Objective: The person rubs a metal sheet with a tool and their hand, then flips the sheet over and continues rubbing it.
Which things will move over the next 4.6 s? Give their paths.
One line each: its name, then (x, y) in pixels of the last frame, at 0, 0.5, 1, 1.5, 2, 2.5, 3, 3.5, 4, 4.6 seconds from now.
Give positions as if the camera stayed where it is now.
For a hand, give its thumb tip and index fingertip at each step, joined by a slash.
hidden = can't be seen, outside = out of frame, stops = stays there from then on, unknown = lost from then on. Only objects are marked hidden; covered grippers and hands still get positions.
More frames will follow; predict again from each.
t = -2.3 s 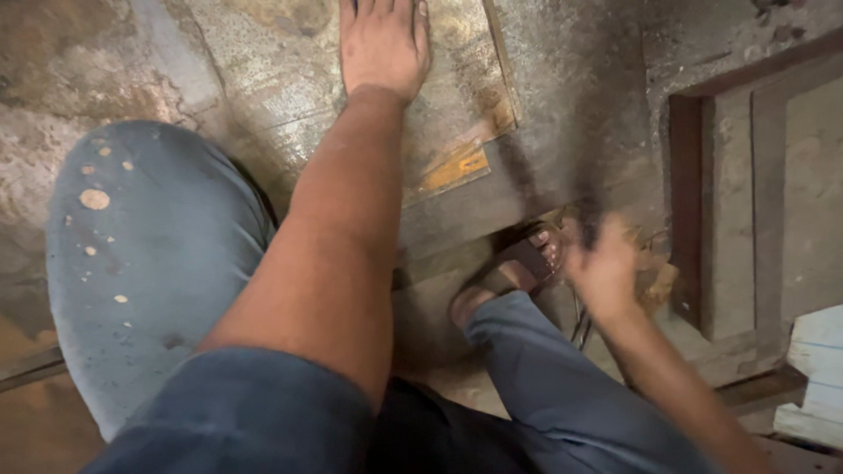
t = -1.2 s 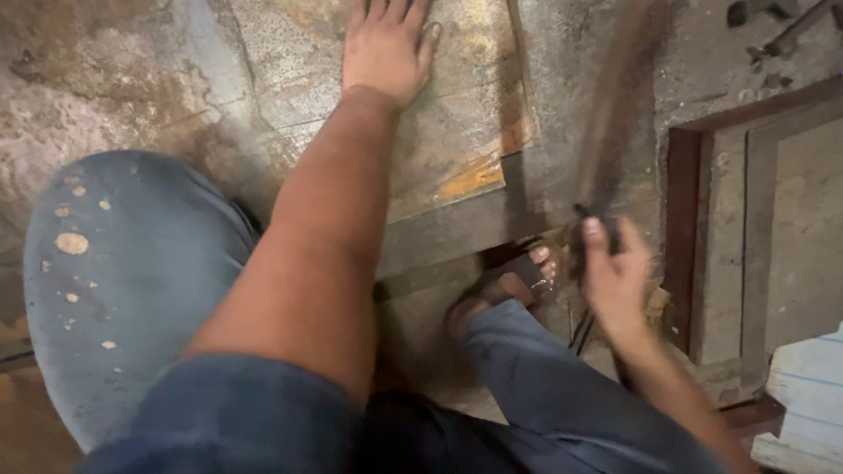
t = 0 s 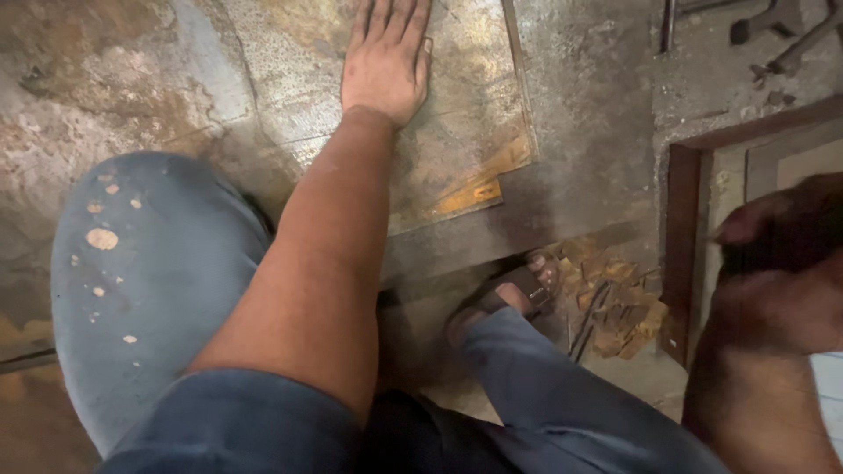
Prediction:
long curved metal bar tool: (810, 217) (628, 95) (788, 177) (578, 75) (797, 133) (525, 65) (769, 103) (501, 81) (775, 129) (515, 141)
left hand: (427, 42)/outside (427, 42)/outside (430, 37)/outside (419, 51)/outside (415, 56)/outside (416, 53)/outside (414, 53)/outside (415, 58)/(421, 3) (415, 56)/(411, 1) (419, 59)/(415, 10)
right hand: (682, 227)/(689, 218) (587, 212)/(595, 214) (633, 185)/(643, 178) (574, 191)/(585, 196) (754, 155)/(723, 154) (540, 185)/(554, 180) (689, 116)/(689, 111) (519, 194)/(531, 192) (723, 137)/(719, 132) (537, 240)/(539, 241)

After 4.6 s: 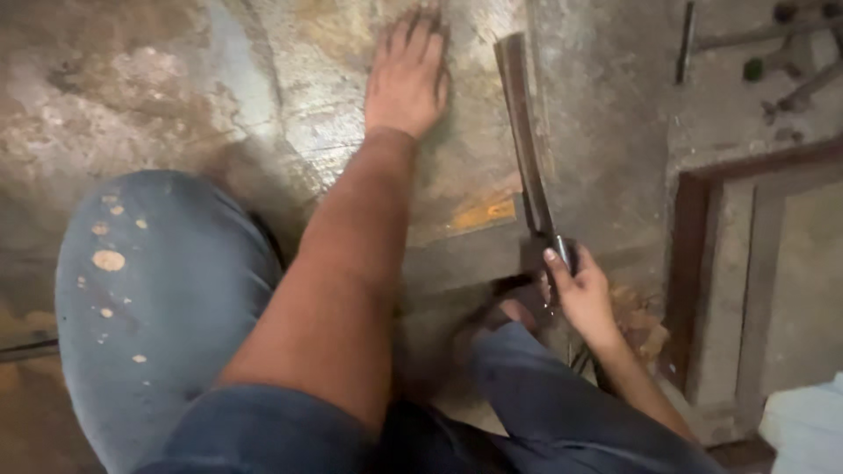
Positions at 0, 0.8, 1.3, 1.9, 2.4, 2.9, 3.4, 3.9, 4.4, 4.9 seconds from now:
long curved metal bar tool: (531, 158) (615, 180) (597, 171) (598, 166) (792, 330) (773, 241) (539, 180) (594, 149) (810, 261) (612, 144)
left hand: (441, 77)/(441, 29) (464, 79)/(437, 26) (499, 189)/(473, 116) (489, 185)/(473, 115) (481, 181)/(464, 112) (472, 187)/(465, 113) (477, 191)/(469, 118) (473, 189)/(465, 119) (475, 193)/(467, 123) (473, 198)/(464, 124)
right hand: (550, 257)/(551, 257) (592, 293)/(583, 296) (596, 284)/(589, 287) (585, 265)/(589, 276) (645, 290)/(646, 293) (706, 303)/(685, 289) (567, 289)/(585, 291) (589, 235)/(606, 238) (753, 292)/(720, 262) (627, 270)/(624, 259)

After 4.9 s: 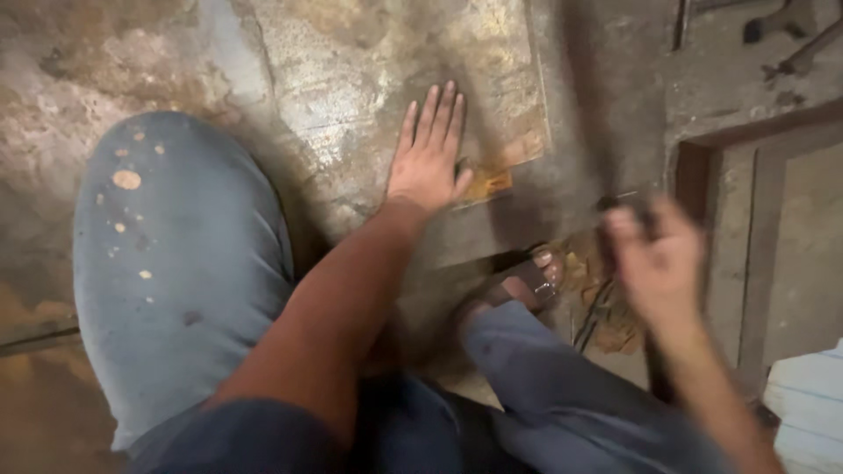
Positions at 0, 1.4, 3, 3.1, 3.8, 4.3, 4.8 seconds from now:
rusty rectangular metal sheet: (230, 72) (230, 72) (230, 72) (230, 72) (230, 72) (230, 72) (213, 79)
long curved metal bar tool: (593, 99) (563, 196) hidden hidden hidden hidden outside
left hand: (464, 171)/(451, 97) (454, 157)/(445, 93) (455, 98)/(438, 36) (487, 76)/(470, 16) (537, 131)/(514, 70) (342, 213)/(335, 185) (160, 210)/(152, 213)
right hand: (614, 222)/(614, 217) (570, 281)/(578, 289) unknown

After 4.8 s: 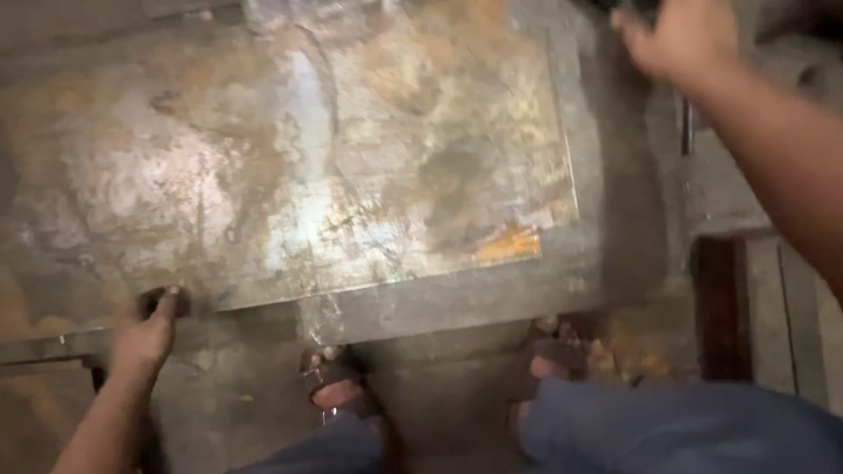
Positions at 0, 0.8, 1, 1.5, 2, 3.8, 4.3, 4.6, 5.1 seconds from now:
rusty rectangular metal sheet: (250, 171) (164, 190) (146, 183) (197, 162) (175, 101) (320, 154) (286, 159) stops
long curved metal bar tool: (593, 7) (593, 7) (593, 7) (593, 7) hidden hidden hidden hidden (605, 138)
left hand: (172, 295)/(162, 295) (50, 333)/(110, 348) outside/(67, 337) (105, 280)/(138, 258) outside/(12, 190) (256, 31)/(210, 45) (466, 141)/(453, 82) (513, 137)/(487, 86) (513, 149)/(492, 92)
right hand: (616, 38)/(673, 1) (428, 44)/outside (341, 33)/outside (120, 27)/outside unknown

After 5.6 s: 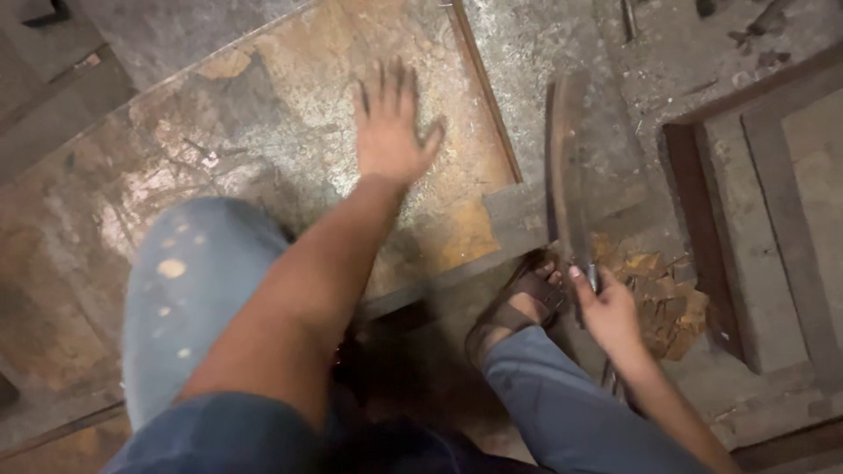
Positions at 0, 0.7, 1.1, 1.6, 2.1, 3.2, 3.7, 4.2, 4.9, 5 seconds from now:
long curved metal bar tool: (566, 178) (557, 5) (584, 51) (553, 92) (563, 135) (756, 184) (608, 161) (736, 200) (767, 176) (777, 189)
left hand: (438, 115)/(409, 67) (452, 126)/(415, 66) (452, 122)/(414, 63) (435, 120)/(407, 67) (431, 121)/(403, 67) (416, 118)/(392, 67) stops
right hand: (577, 271)/(583, 277) (549, 90)/(579, 87) (575, 159)/(584, 161) (564, 167)/(590, 165) (576, 241)/(578, 242) (654, 258)/(664, 251) (584, 271)/(592, 269) (620, 256)/(649, 239) (686, 226)/(716, 218) (716, 237)/(784, 212)

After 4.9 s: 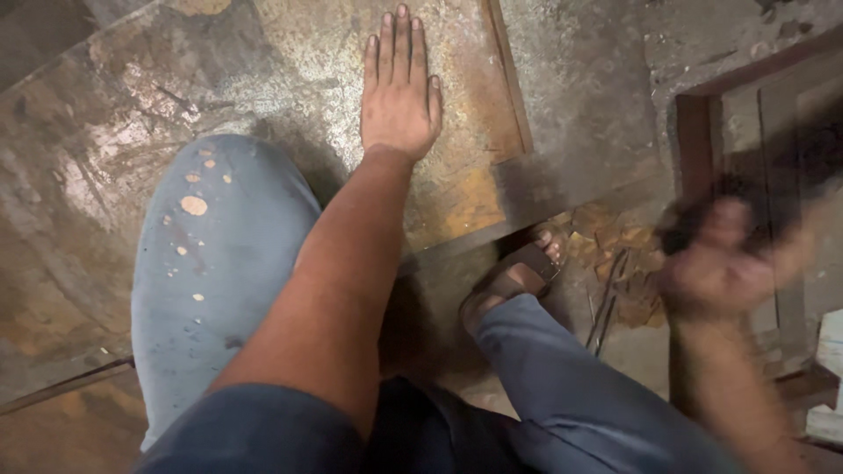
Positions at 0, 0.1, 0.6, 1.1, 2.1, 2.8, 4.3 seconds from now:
long curved metal bar tool: (790, 165) (800, 178) (565, 82) (604, 42) (464, 36) (562, 7) (526, 108)
left hand: (432, 77)/(411, 18) (433, 76)/(412, 16) (436, 79)/(418, 17) (442, 80)/(425, 20) (443, 80)/(424, 16) (441, 80)/(424, 18) (424, 119)/(405, 65)
right hand: (702, 209)/(732, 203) (733, 222)/(802, 202) (563, 203)/(575, 204) (572, 143)/(613, 122) (522, 147)/(544, 136) (555, 75)/(592, 64) (545, 231)/(569, 217)

